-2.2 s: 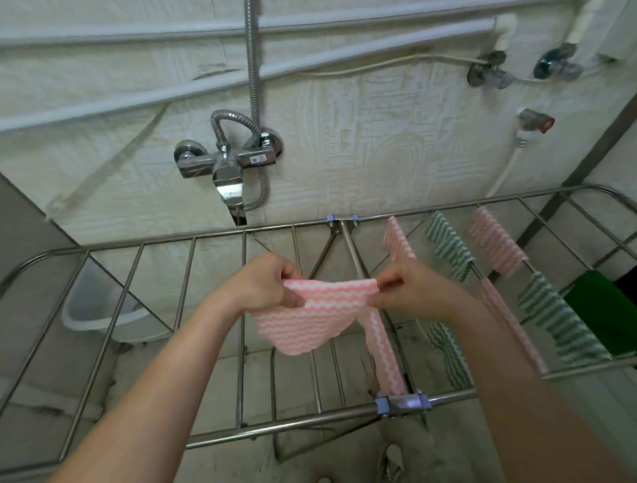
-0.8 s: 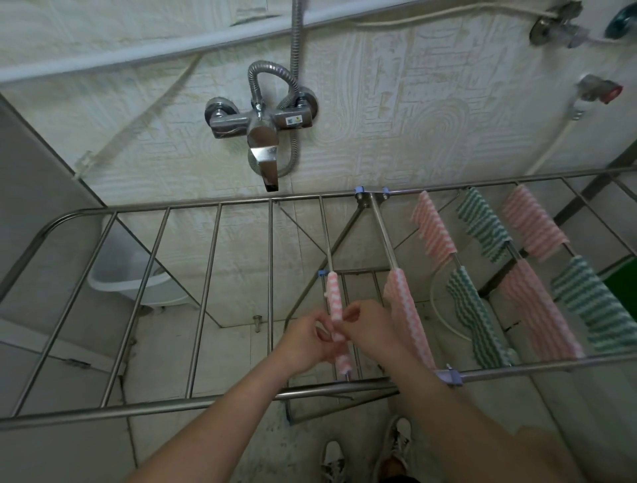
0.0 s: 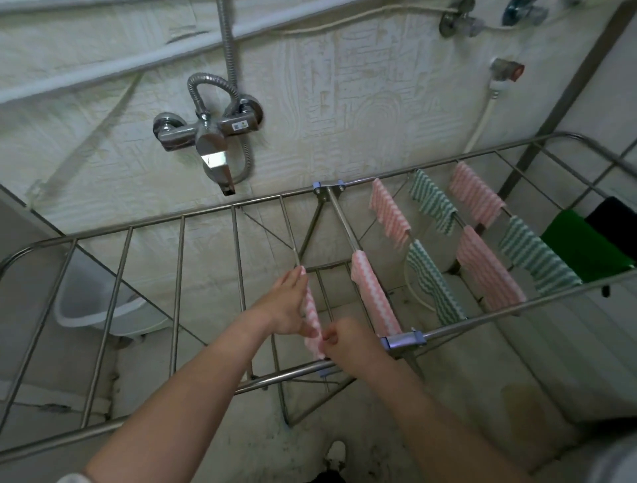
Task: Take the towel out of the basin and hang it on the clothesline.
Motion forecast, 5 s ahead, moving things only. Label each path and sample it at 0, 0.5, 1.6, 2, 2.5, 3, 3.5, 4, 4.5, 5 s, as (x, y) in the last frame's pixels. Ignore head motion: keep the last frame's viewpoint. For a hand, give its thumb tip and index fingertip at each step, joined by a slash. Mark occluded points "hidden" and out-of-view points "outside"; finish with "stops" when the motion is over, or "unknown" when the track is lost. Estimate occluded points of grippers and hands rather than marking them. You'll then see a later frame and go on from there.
pink and white zigzag towel: (312, 317) (322, 326) stops
pink and white zigzag towel: hidden hidden hidden outside outside hidden hidden outside (410, 409) (269, 300)
magenta cloth with black trim: hidden hidden outside outside outside hidden hidden outside outside (301, 388)
left hand: (320, 334)/(305, 266) (327, 289)/(328, 264) outside outside outside unknown
right hand: (321, 341)/(329, 356) (349, 323)/(346, 318) outside outside outside unknown

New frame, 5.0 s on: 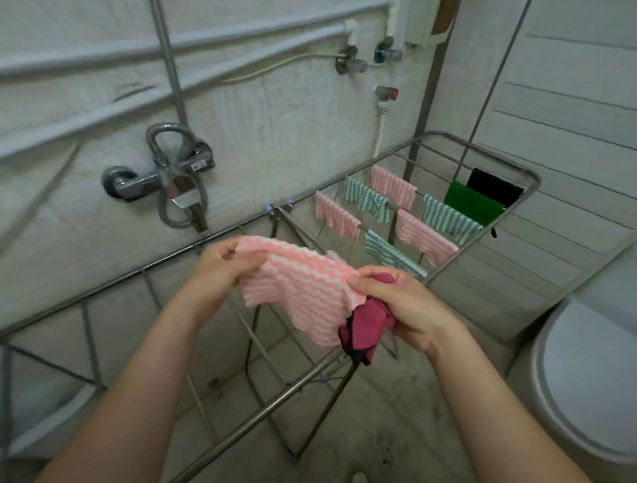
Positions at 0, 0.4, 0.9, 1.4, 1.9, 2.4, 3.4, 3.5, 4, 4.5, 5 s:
pink and white zigzag towel: (301, 289) (260, 288) (208, 285) (223, 290) (224, 292) (213, 284) (207, 275) stops
magenta cloth with black trim: (366, 327) (308, 314) (209, 313) (246, 327) (238, 320) (233, 308) (225, 280) (224, 278) (220, 279) (220, 267) (219, 305)
left hand: (267, 261)/(268, 252) (213, 263)/(222, 260) (179, 266)/(174, 269) (216, 274)/(208, 261) (211, 261)/(207, 248) (191, 254)/(195, 256) (215, 254)/(224, 267) (224, 266)/(233, 281) (218, 249)/(228, 240) (201, 222)/(209, 225) (182, 295)/(193, 296)
right hand: (343, 283)/(344, 282) (282, 283)/(283, 288) (207, 315)/(203, 321) (223, 295)/(238, 302) (217, 281)/(220, 285) (209, 280)/(226, 295) (241, 268)/(233, 256) (242, 266)/(237, 248) (247, 288)/(245, 290) (282, 276)/(285, 280) (273, 264)/(266, 267)

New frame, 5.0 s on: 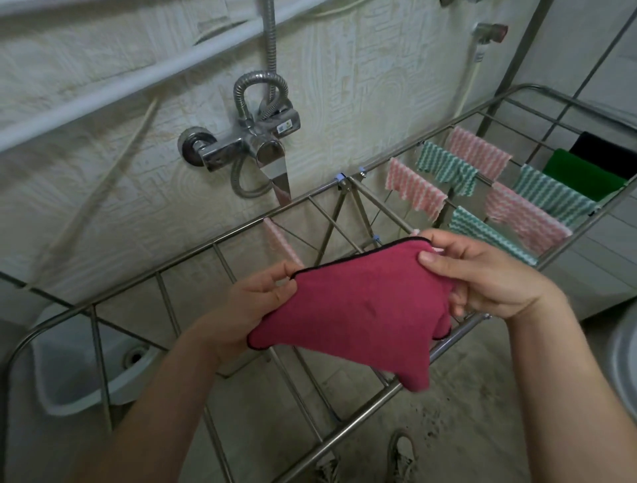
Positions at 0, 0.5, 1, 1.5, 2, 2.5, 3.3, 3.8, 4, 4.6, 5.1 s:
magenta cloth with black trim: (363, 309) (340, 333) (331, 338) (341, 339) (337, 334) (349, 352) (353, 326) stops
left hand: (300, 286)/(310, 287) (288, 303)/(289, 308) (310, 307)/(312, 301) (311, 292)/(315, 292) (303, 291)/(298, 289) (363, 336)/(322, 285) (406, 310)/(415, 311) (611, 368)/(625, 385) outside outside outside
right hand: (419, 259)/(403, 260) (356, 274)/(354, 260) (363, 377)/(359, 352) (387, 369)/(374, 348) (373, 367)/(383, 369) (365, 366)/(353, 344) (444, 324)/(433, 324) outside outside outside outside

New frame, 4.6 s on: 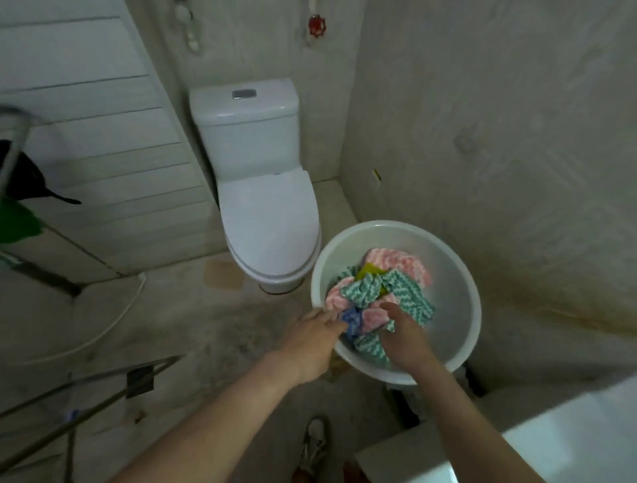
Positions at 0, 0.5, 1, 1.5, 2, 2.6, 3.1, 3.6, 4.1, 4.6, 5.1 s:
pink and white zigzag towel: (338, 296) (356, 279) (369, 295) (382, 286) (313, 307) (70, 434) outside outside hidden outside hidden
green and white zigzag towel: (363, 289) (363, 289) (383, 278) (388, 257) (312, 265) (117, 354) outside outside outside outside outside
pink and white zigzag towel: (376, 316) (378, 314) (410, 287) (404, 271) (344, 282) (149, 344) outside outside outside outside outside
left hand: (330, 343)/(349, 316) (354, 301)/(353, 265) (376, 250)/(379, 268) (392, 261)/(379, 255) (297, 256)/(311, 260) (18, 365)/(28, 364) outside outside unknown
right hand: (382, 328)/(378, 307) (384, 307)/(387, 304) (415, 269)/(412, 263) (392, 242)/(388, 257) (323, 241)/(320, 243) (82, 331)/(74, 335) outside unknown

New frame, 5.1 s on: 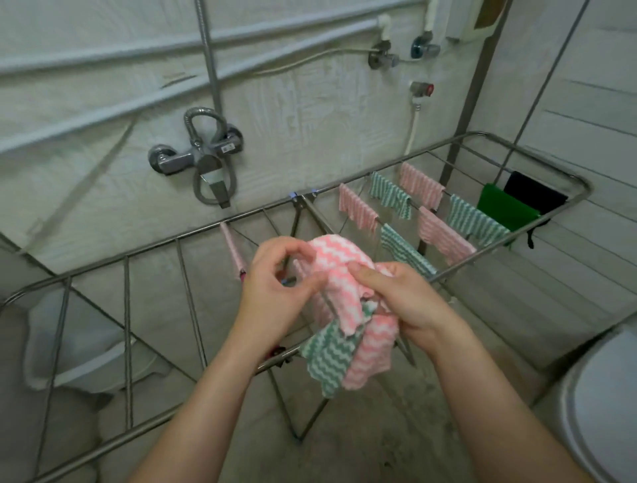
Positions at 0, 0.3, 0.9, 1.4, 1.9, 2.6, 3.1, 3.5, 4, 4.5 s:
pink and white zigzag towel: (336, 279) (315, 272) (336, 287) (255, 368) (133, 317) (143, 224) (160, 273) (177, 266) (178, 271) (175, 273)
green and white zigzag towel: (333, 351) (343, 352) (332, 355) (307, 341) (242, 370) (189, 249) (204, 300) hidden hidden hidden
pink and white zigzag towel: (372, 349) (372, 343) (363, 356) (337, 350) (275, 352) (202, 250) (213, 310) (213, 299) (200, 294) (199, 300)
left hand: (327, 275)/(319, 256) (351, 318)/(334, 289) (331, 310)/(327, 306) (263, 276)/(264, 277) (71, 231)/(68, 238) (76, 208)/(76, 208) (150, 291)/(148, 296) (163, 280)/(170, 274) (182, 253)/(176, 240) (184, 250)/(180, 237)
right hand: (342, 270)/(340, 291) (332, 257)/(324, 267) (330, 264)/(353, 260) (258, 311)/(260, 299) (207, 337)/(215, 338) (183, 198)/(181, 201) (205, 275)/(201, 279) (192, 282)/(197, 287) (182, 273)/(191, 281) (185, 279)/(189, 286)

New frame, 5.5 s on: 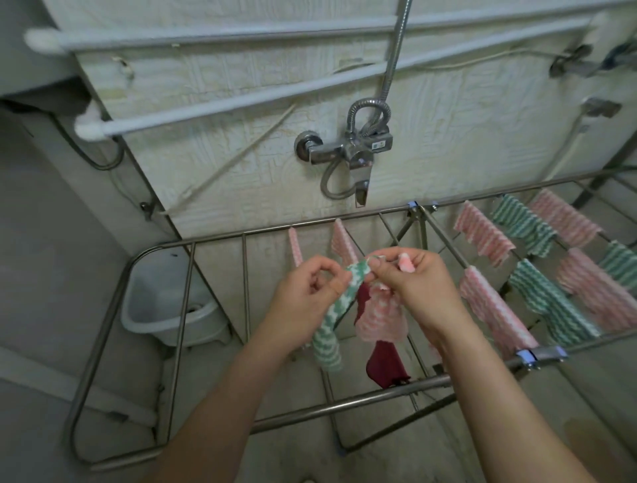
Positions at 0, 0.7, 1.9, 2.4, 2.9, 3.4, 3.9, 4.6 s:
green and white zigzag towel: (335, 314) (333, 361) (320, 338) (307, 333) (314, 341) (318, 349) (324, 371) hidden
pink and white zigzag towel: (382, 314) (401, 343) (383, 374) (364, 381) (359, 385) (362, 397) (357, 333) (351, 348)
left hand: (352, 273)/(347, 275) (344, 309)/(339, 301) (280, 304)/(285, 309) (292, 324)/(293, 301) (314, 350)/(303, 311) (332, 380)/(323, 328) (336, 326)/(335, 309) (325, 301)/(336, 312)
right hand: (369, 261)/(365, 260) (377, 279)/(382, 291) (367, 284)/(363, 293) (331, 370)/(335, 367) (317, 357)/(334, 360) (325, 368)/(338, 370) (372, 303)/(360, 293) (379, 287)/(379, 302)

